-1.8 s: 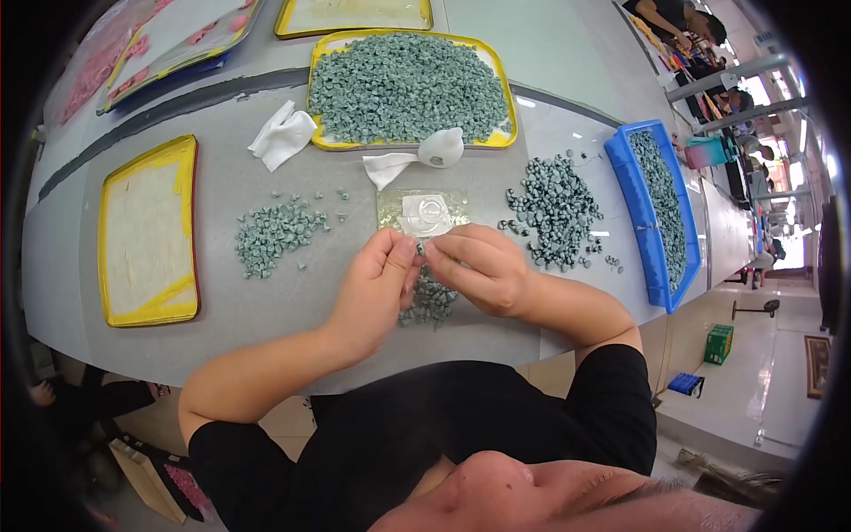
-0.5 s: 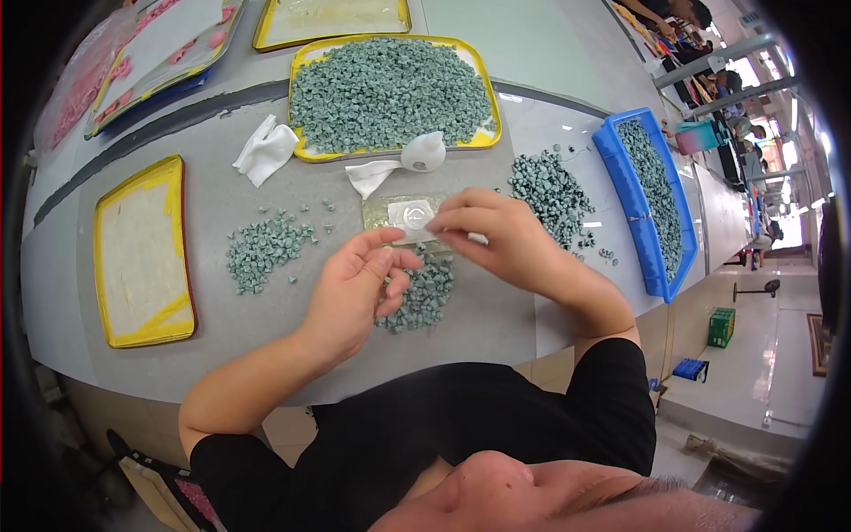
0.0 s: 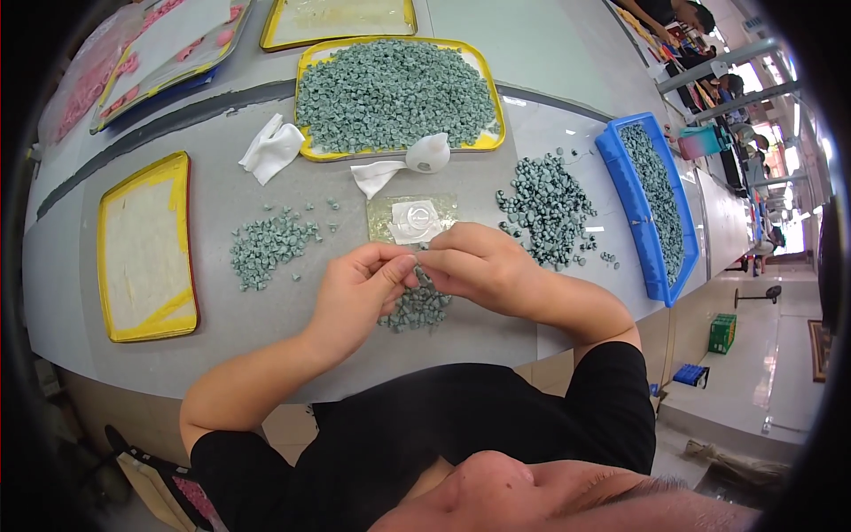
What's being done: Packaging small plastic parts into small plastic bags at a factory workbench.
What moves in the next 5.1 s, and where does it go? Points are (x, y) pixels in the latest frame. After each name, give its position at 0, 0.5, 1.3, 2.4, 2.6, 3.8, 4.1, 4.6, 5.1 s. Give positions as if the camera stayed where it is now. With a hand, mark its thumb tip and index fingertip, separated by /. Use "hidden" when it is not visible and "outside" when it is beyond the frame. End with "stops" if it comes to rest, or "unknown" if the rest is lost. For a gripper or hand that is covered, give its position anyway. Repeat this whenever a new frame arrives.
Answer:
small dark green plastic part: hidden (426, 215) (416, 250) hidden hidden hidden hidden hidden hidden
left hand: (405, 257)/(415, 257) (382, 238)/(392, 232) (393, 242)/(405, 276) (398, 249)/(400, 277) (417, 261)/(415, 288) (412, 254)/(422, 258) (409, 258)/(415, 272) (387, 242)/(394, 227) (382, 236)/(387, 251)
right hand: (437, 272)/(422, 256) (456, 238)/(434, 215) (431, 267)/(428, 256) (430, 269)/(417, 256) (492, 225)/(482, 218) (447, 267)/(425, 248) (443, 275)/(428, 254) (450, 232)/(440, 215) (439, 242)/(430, 225)

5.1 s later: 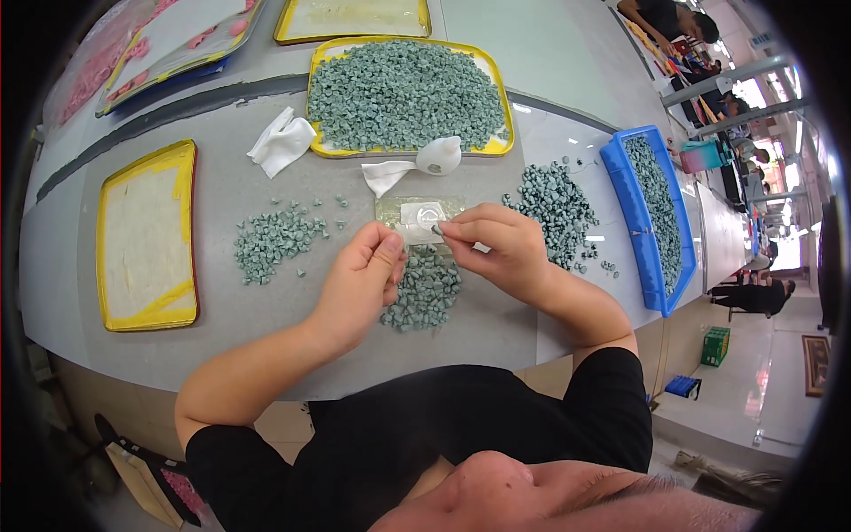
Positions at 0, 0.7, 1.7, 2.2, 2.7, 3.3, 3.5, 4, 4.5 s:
small dark green plastic part: (436, 230) (419, 248) hidden hidden hidden hidden hidden hidden hidden
left hand: (396, 236)/(400, 250) (407, 241)/(415, 267) (419, 259)/(415, 280) (400, 273)/(404, 245) (280, 187)/(284, 168) (229, 167)/(255, 134) (237, 171)/(257, 139) (248, 169)/(270, 129) (267, 165)/(290, 132)
right hand: (451, 244)/(444, 226) (442, 267)/(432, 250) (483, 224)/(474, 211) (514, 221)/(508, 210) (501, 222)/(499, 213) (527, 260)/(524, 247) (534, 266)/(533, 256) unknown

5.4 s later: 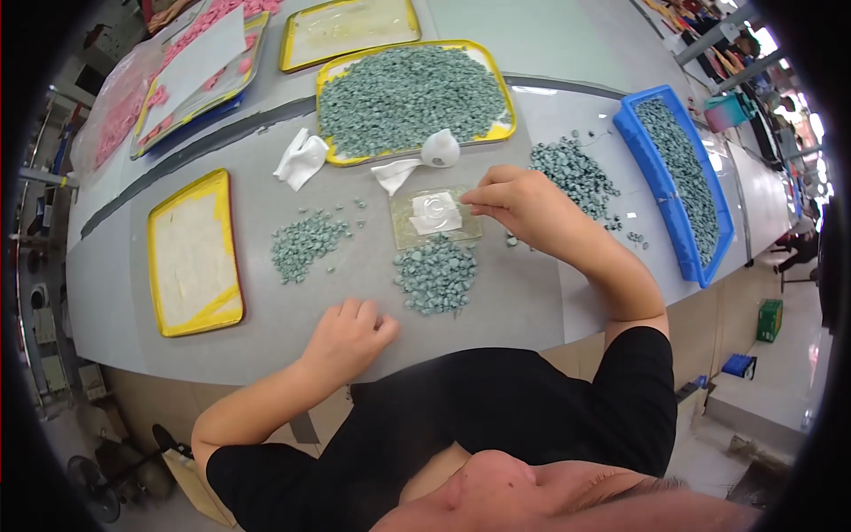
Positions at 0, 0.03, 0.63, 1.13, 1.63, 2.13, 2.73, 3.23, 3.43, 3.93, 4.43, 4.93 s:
small dark green plastic part: hidden hidden hidden hidden (432, 201) (430, 200) (429, 205) (423, 230) (419, 239) (408, 252) (411, 245) hidden
left hand: (389, 336)/(374, 326) (387, 335)/(374, 325) (392, 207)/(409, 208) (389, 217)/(396, 209) (392, 228)/(402, 229) (397, 231)/(401, 224) (389, 227)/(397, 236) (396, 230)/(396, 260) (399, 233)/(397, 266) (396, 241)/(406, 272) (399, 241)/(405, 263) (404, 246)/(407, 252)
right hand: (484, 208)/(477, 199) (484, 206)/(474, 196) (503, 221)/(493, 212) (478, 209)/(475, 200) (460, 219)/(441, 201) (459, 220)/(438, 201) (437, 209)/(439, 207) (431, 238)/(431, 231) (426, 248)/(428, 243) (421, 265)/(415, 255) (420, 255)/(414, 247) (505, 173)/(502, 164)

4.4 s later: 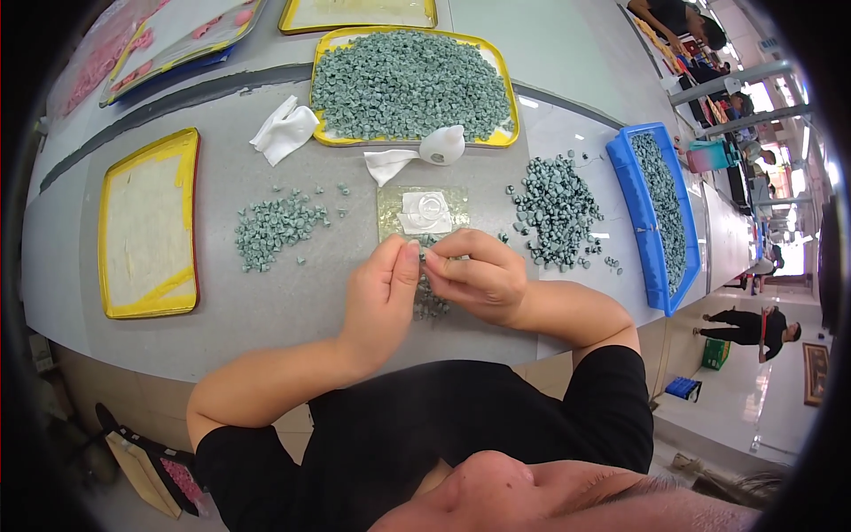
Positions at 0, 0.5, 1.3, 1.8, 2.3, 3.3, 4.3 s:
small dark green plastic part: hidden hidden hidden hidden (437, 207) (431, 235) (419, 258)
left hand: (410, 248)/(410, 272) (410, 253)/(410, 260) (414, 248)/(437, 252) (415, 249)/(425, 250) (385, 231)/(400, 206) (398, 238)/(403, 245) (405, 256)/(406, 269)
right hand: (429, 266)/(431, 258) (516, 187)/(512, 177) (444, 263)/(433, 251) (450, 261)/(439, 247) (461, 224)/(451, 205) (442, 238)/(440, 242) (432, 267)/(427, 262)

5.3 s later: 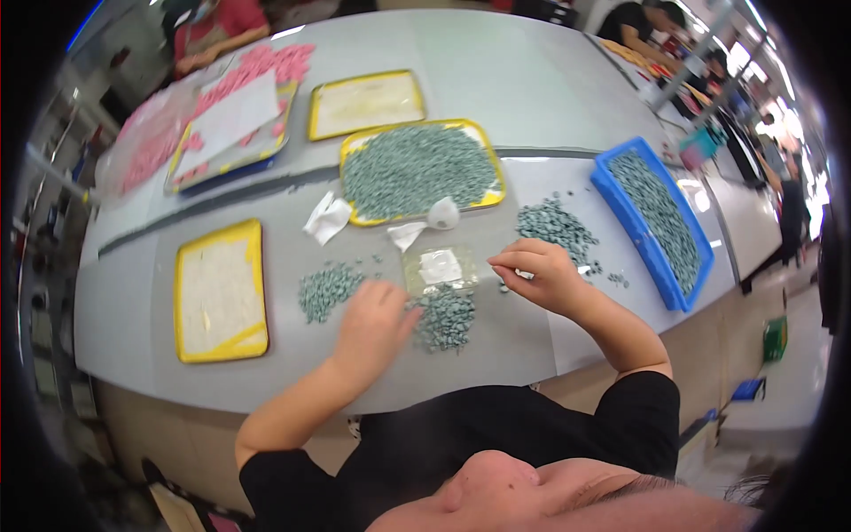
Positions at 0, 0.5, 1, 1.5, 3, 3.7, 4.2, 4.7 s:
left hand: (412, 314)/(405, 302) (415, 341)/(402, 305) (363, 314)/(338, 284) (323, 299)/(301, 267) (337, 298)/(292, 271) (331, 303)/(289, 282) (332, 302)/(292, 282) (343, 291)/(300, 264)
right hand: (504, 274)/(500, 266) (640, 335)/(641, 333) (613, 333)/(613, 332) (600, 318)/(594, 320) (586, 324)/(581, 326) (582, 320)/(581, 319) (580, 324)/(578, 325) (595, 317)/(589, 319)

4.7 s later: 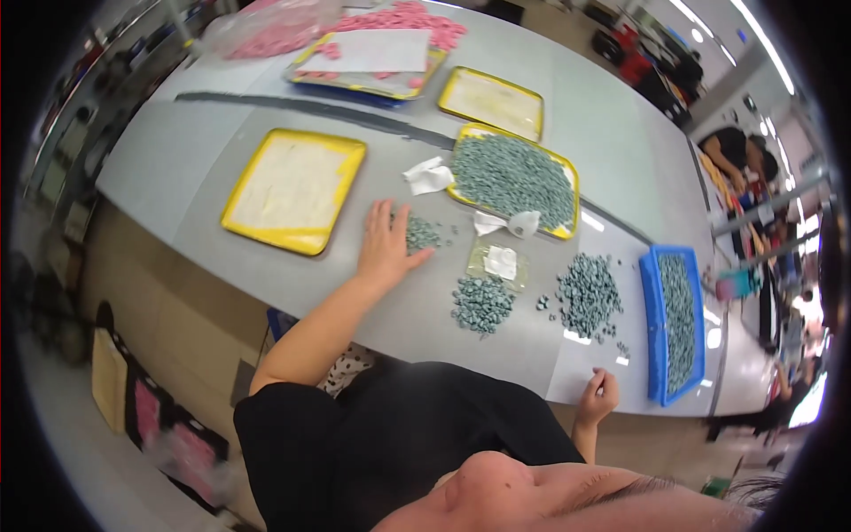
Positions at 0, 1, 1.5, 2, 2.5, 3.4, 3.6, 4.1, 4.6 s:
handful of small green plastic parts: (416, 234) (416, 230) (416, 227) (396, 216) (374, 205) (407, 204) (448, 219) hidden hidden
left hand: (427, 249)/(405, 207) (452, 227)/(452, 207) (441, 228)/(441, 224) (428, 187)/(423, 196) (381, 179)/(380, 179) (428, 179)/(433, 181) (471, 195)/(481, 199) (478, 266)/(492, 261) (474, 269)/(488, 269)
right hand: (603, 371)/(597, 372) (569, 300)/(569, 296) (563, 302)/(568, 283) (561, 284)/(566, 282) (559, 276)/(565, 272) (571, 271)/(570, 262) (570, 264)/(569, 257) (532, 289)/(525, 272) (524, 294)/(515, 276)

